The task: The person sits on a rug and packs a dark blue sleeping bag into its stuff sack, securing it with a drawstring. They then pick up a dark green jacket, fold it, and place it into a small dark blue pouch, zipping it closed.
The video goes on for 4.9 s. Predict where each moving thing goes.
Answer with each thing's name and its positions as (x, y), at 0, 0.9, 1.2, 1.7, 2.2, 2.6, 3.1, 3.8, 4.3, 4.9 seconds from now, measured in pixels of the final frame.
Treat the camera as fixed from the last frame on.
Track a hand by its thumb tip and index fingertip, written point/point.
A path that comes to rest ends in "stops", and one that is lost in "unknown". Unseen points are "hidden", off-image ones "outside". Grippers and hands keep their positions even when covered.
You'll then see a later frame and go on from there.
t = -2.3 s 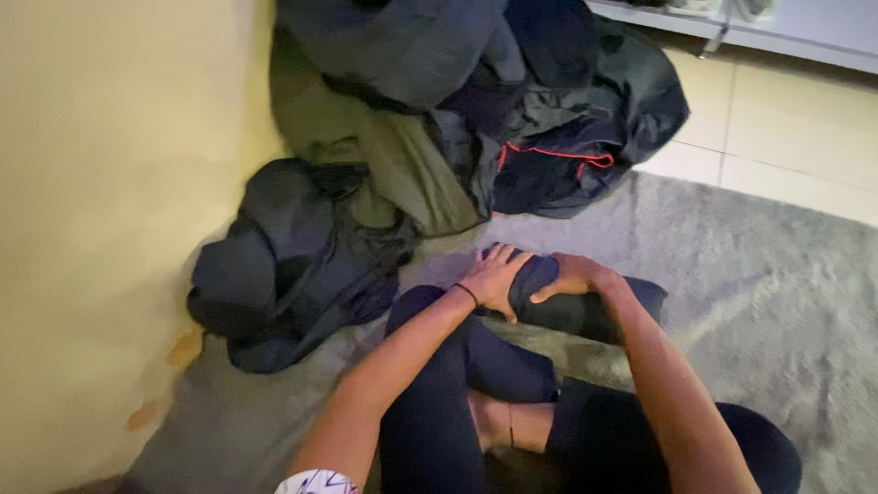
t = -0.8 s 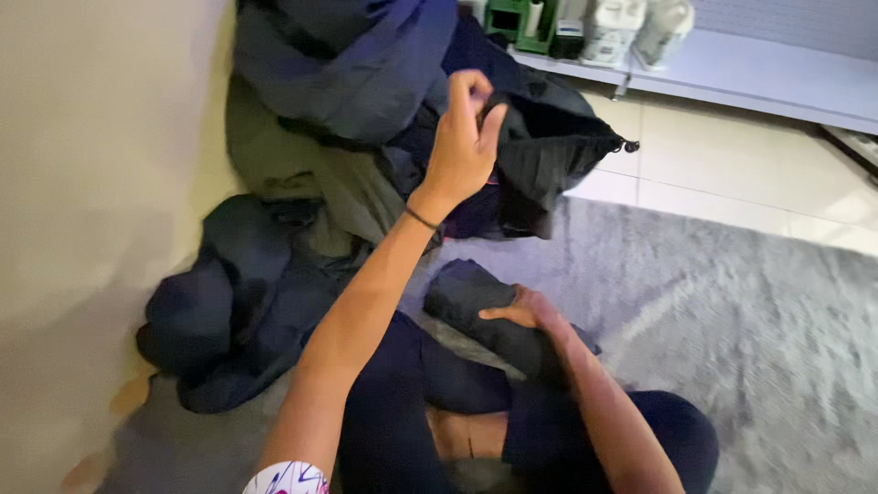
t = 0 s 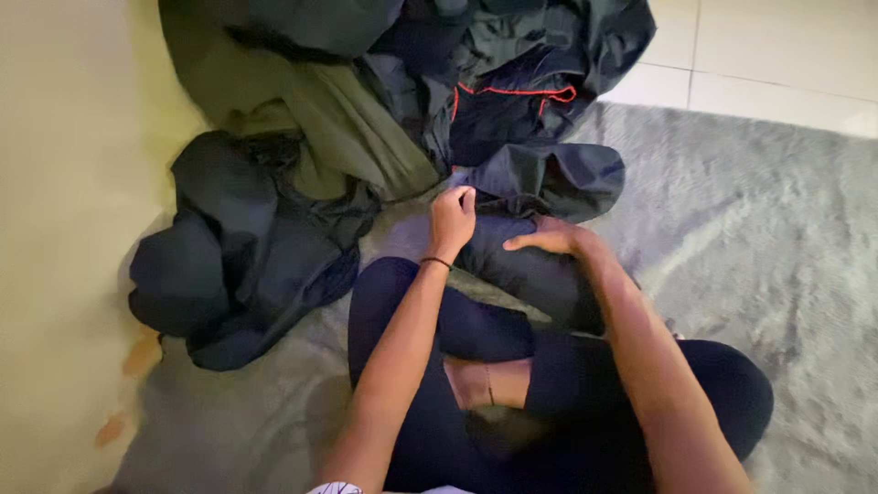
rolled dark blue sleeping bag: (532, 269) (521, 289) (529, 296) (528, 293) (535, 286) (583, 300) (650, 322) (562, 308) (551, 302) (546, 302)
dark blue drawstring stuff sack: (546, 181) (538, 189) (538, 189) (535, 182) (524, 176) (515, 136) (541, 187) (592, 182) (609, 185) (585, 182)
left hand: (477, 186)/(480, 185) (498, 236)/(470, 234) (492, 232)/(472, 232) (474, 192)/(463, 212) (464, 206)/(458, 161) (467, 175)/(500, 115) (543, 260)/(618, 198) (515, 244)/(594, 192) (507, 201)/(549, 173) (518, 167)/(529, 159)
right hand: (500, 249)/(521, 226) (480, 240)/(505, 228) (480, 254)/(501, 241) (481, 277)/(504, 248) (487, 265)/(491, 246) (577, 264)/(557, 217) (617, 284)/(619, 252) (583, 279)/(579, 266) (573, 260)/(592, 231) (568, 255)/(589, 231)

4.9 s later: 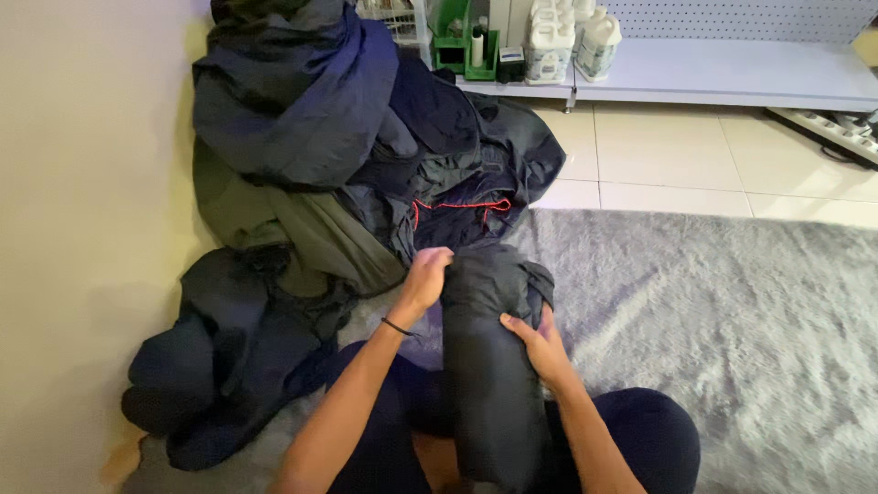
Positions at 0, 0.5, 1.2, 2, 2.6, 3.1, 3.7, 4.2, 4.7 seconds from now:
rolled dark blue sleeping bag: (494, 365) (485, 372) (500, 355) (508, 365) (501, 373) (499, 347) hidden hidden hidden
dark blue drawstring stuff sack: (508, 263) (492, 276) (509, 255) (476, 271) (462, 283) (488, 265) (471, 271) (481, 293) (497, 288)
left hand: (455, 255)/(465, 250) (508, 307)/(518, 300) (474, 311)/(466, 308) (502, 345)/(516, 335) (518, 354)/(527, 355) (462, 315)/(471, 306) (529, 347)/(537, 345) (500, 314)/(507, 300) (512, 297)/(520, 295)
right hand: (503, 320)/(522, 303) (510, 321)/(515, 320) (552, 313)/(528, 317) (513, 342)/(503, 333) (528, 327)/(483, 336) (537, 320)/(514, 315) (475, 359)/(479, 313) (477, 353)/(501, 320) (490, 338)/(531, 303)

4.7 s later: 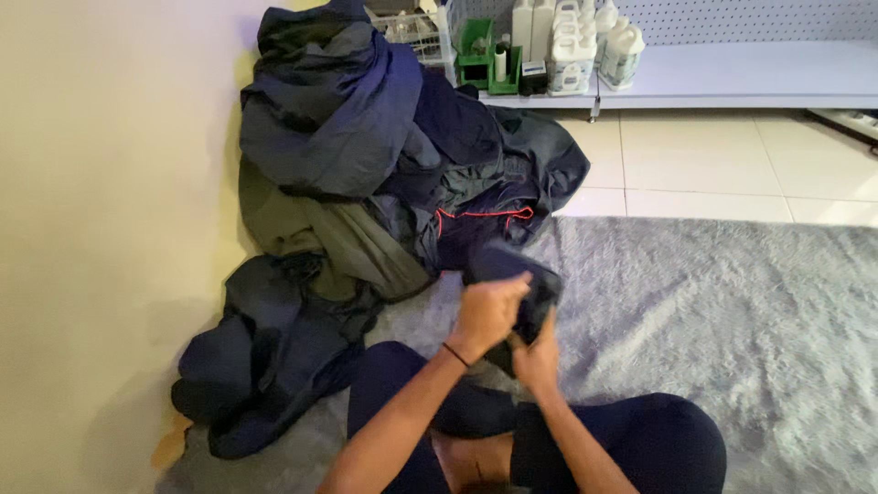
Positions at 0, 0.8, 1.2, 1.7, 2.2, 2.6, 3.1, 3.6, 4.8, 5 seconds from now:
rolled dark blue sleeping bag: hidden (546, 301) (532, 292) (514, 280) hidden hidden hidden hidden hidden hidden
dark blue drawstring stuff sack: (514, 288) (518, 295) (535, 297) (513, 286) (502, 290) (482, 288) (471, 318) (505, 367) (485, 392) (491, 404)
left hand: (527, 295)/(535, 293) (493, 297)/(487, 302) (531, 372)/(517, 380) (502, 322)/(500, 343) (495, 310)/(503, 331) (476, 304)/(482, 322) (539, 355)/(516, 322) (558, 346)/(558, 289) (542, 411)/(528, 362) (553, 354)/(531, 361)
right hand: (509, 338)/(550, 304) (517, 326)/(531, 305) (541, 320)/(560, 315) (512, 320)/(543, 290) (525, 329)/(526, 326) (495, 331)/(507, 314) (543, 308)/(532, 330) (533, 360)/(537, 407) (673, 308)/(651, 328) (594, 349)/(568, 329)

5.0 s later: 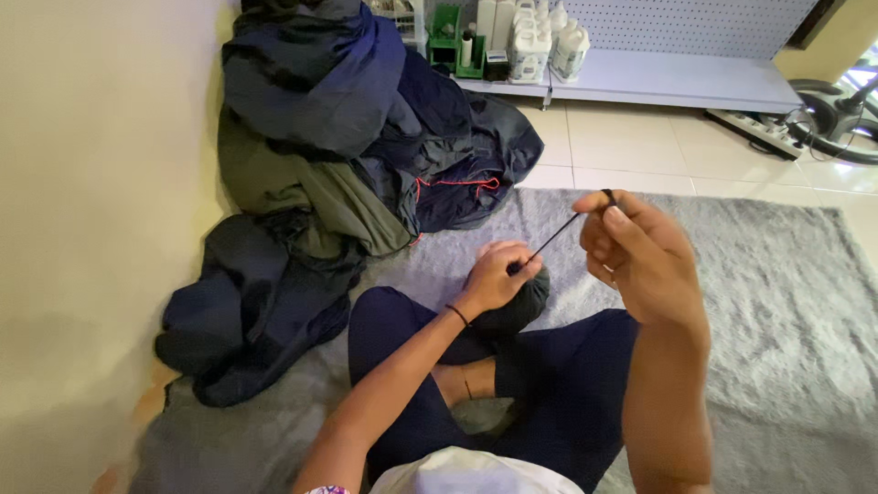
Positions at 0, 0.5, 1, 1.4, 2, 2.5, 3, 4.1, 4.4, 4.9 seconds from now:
dark blue drawstring stuff sack: (509, 295) (495, 311) (488, 308) (488, 308) (491, 308) (493, 310) (498, 302) (500, 281) (505, 283) (514, 284)
left hand: (547, 266)/(527, 276) (597, 230)/(582, 220) (587, 233)/(567, 219) (569, 242)/(553, 231) (582, 245)/(573, 218) (551, 268)/(538, 264) (512, 314)/(504, 309) (517, 288)/(501, 275) (529, 290)/(514, 278) (537, 294)/(539, 263)
right hand: (608, 216)/(584, 211) (611, 192)/(601, 258) (613, 188)/(598, 239) (603, 213)/(591, 241) (593, 226)/(595, 253) (603, 221)/(611, 254) (629, 228)/(633, 252) (509, 274)/(507, 289) (520, 274)/(520, 284) (529, 274)/(540, 297)

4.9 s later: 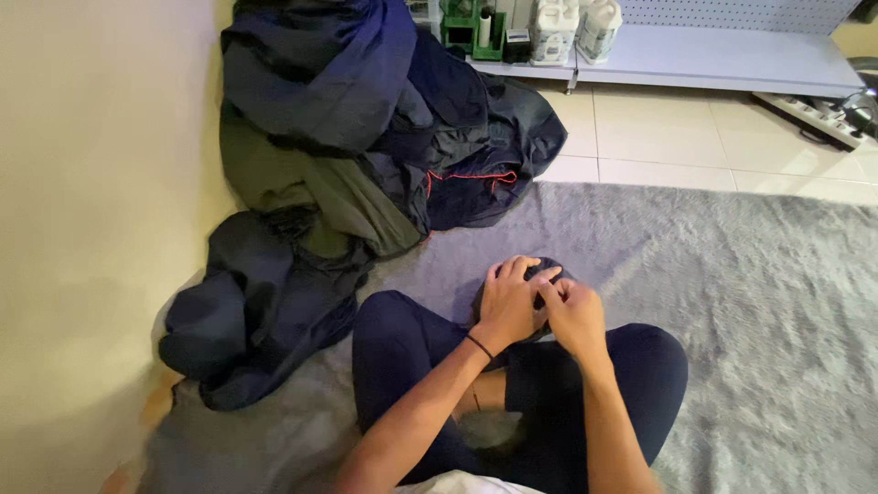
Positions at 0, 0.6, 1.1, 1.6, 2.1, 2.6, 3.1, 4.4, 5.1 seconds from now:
dark blue drawstring stuff sack: (527, 299) (525, 305) (527, 307) (526, 312) (525, 311) (521, 322) (521, 318) (519, 317) (520, 310)
left hand: (552, 312)/(556, 277) (544, 306)/(545, 284) (557, 320)/(555, 292) (541, 336)/(555, 319) (548, 331)/(548, 320) (523, 347)/(526, 385) (527, 332)/(519, 345) (532, 310)/(528, 308) (533, 311)/(525, 303)
right hand: (544, 288)/(556, 314) (537, 314)/(541, 338) (540, 336)/(536, 352) (560, 319)/(573, 343) (553, 329)/(568, 349) (529, 374)/(522, 402) (534, 357)/(526, 370) (540, 317)/(533, 326) (539, 302)/(531, 318)

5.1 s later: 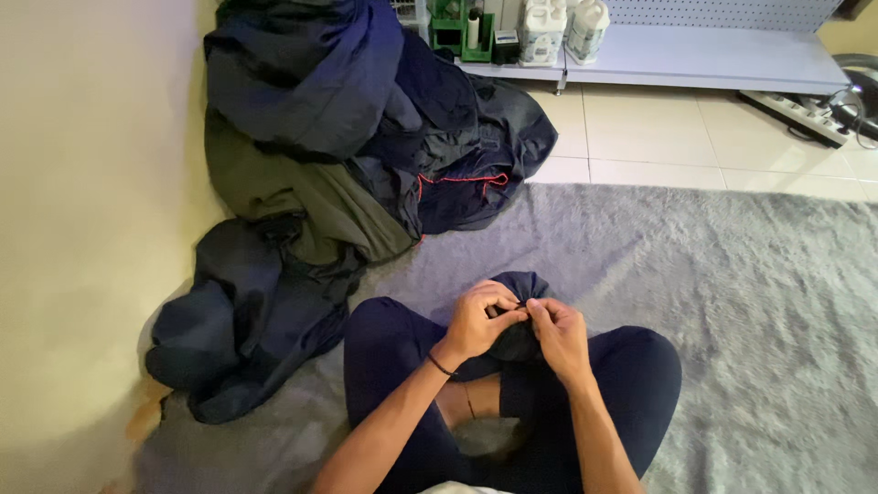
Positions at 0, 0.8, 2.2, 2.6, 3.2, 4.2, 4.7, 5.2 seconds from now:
dark blue drawstring stuff sack: (513, 316) (513, 314) (570, 232) (773, 99) (738, 265) (715, 259) stops
dark jacket with olive green lining: (309, 180) (309, 180) (309, 180) (309, 180) (315, 181) (386, 241) (435, 327) (470, 308)
left hand: (526, 317)/(518, 309) (516, 300)/(514, 297) (493, 294)/(484, 278) (472, 306)/(471, 297) (405, 207)/(398, 223) (504, 394)/(505, 396) unknown
right hand: (532, 308)/(524, 324) (533, 311)/(530, 309) (586, 218)/(625, 198) (789, 157)/(820, 145) (711, 293)/(733, 293) (620, 260)/(654, 255) (514, 323)/(528, 309) (595, 274)/(595, 257)

